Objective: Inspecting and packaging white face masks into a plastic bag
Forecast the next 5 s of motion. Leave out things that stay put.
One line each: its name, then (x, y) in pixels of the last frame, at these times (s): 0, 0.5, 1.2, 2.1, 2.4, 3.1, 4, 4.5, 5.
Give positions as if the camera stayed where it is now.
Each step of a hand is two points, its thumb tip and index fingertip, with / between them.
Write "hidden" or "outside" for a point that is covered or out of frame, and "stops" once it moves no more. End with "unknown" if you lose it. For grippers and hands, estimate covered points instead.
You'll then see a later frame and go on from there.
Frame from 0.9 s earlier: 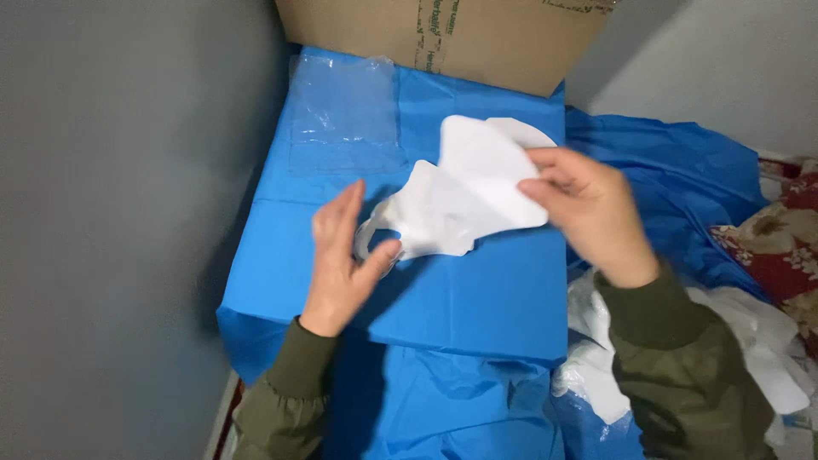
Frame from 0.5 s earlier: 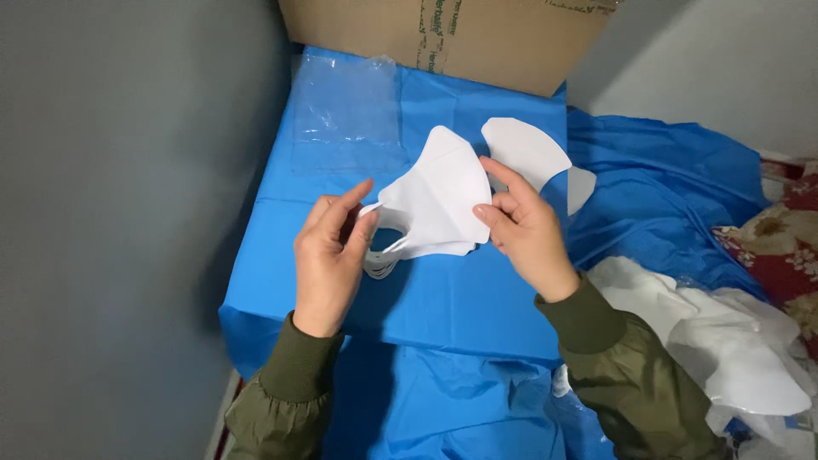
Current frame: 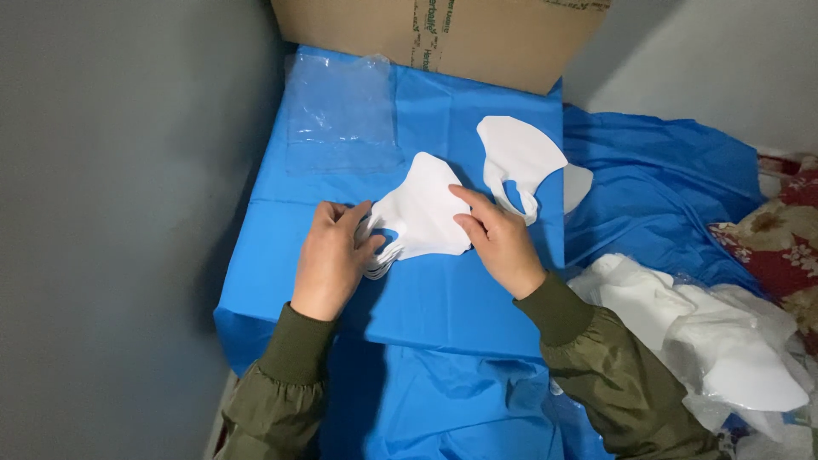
white face mask: (518, 153) (518, 153) (518, 153) (500, 145) (434, 179) (425, 207) stops
left hand: (378, 239)/(364, 206) (370, 235)/(369, 208) (382, 226)/(365, 202) (382, 224)/(363, 195) (399, 226)/(370, 175) (375, 233)/(366, 200) (379, 222)/(355, 193) stops
right hand: (461, 218)/(454, 190) (461, 218)/(448, 203) (529, 170)/(554, 119) (536, 156)/(535, 132) (476, 203)/(477, 151) (461, 217)/(458, 185) (530, 175)/(535, 150) (529, 167)/(550, 130) (548, 148)/(554, 142)

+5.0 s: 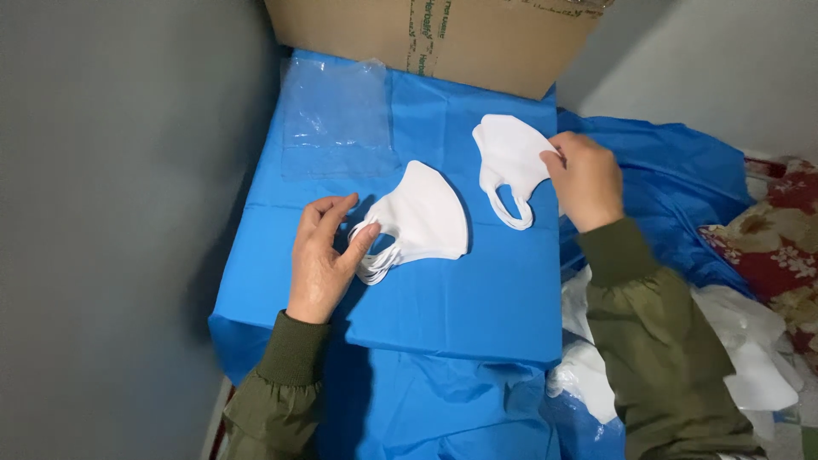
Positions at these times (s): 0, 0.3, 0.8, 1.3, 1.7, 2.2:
white face mask: (514, 152) (471, 162) (428, 199) (418, 210) (417, 215) (421, 216)
left hand: (377, 227)/(354, 197) (368, 223)/(347, 182) (368, 218)/(365, 189) (358, 235)/(362, 207) (369, 239)/(366, 209) (378, 237)/(368, 214)
right hand: (545, 153)/(550, 147) (515, 179)/(511, 157) (474, 212)/(475, 172) (459, 220)/(447, 194) (460, 220)/(447, 202) (527, 169)/(547, 131)

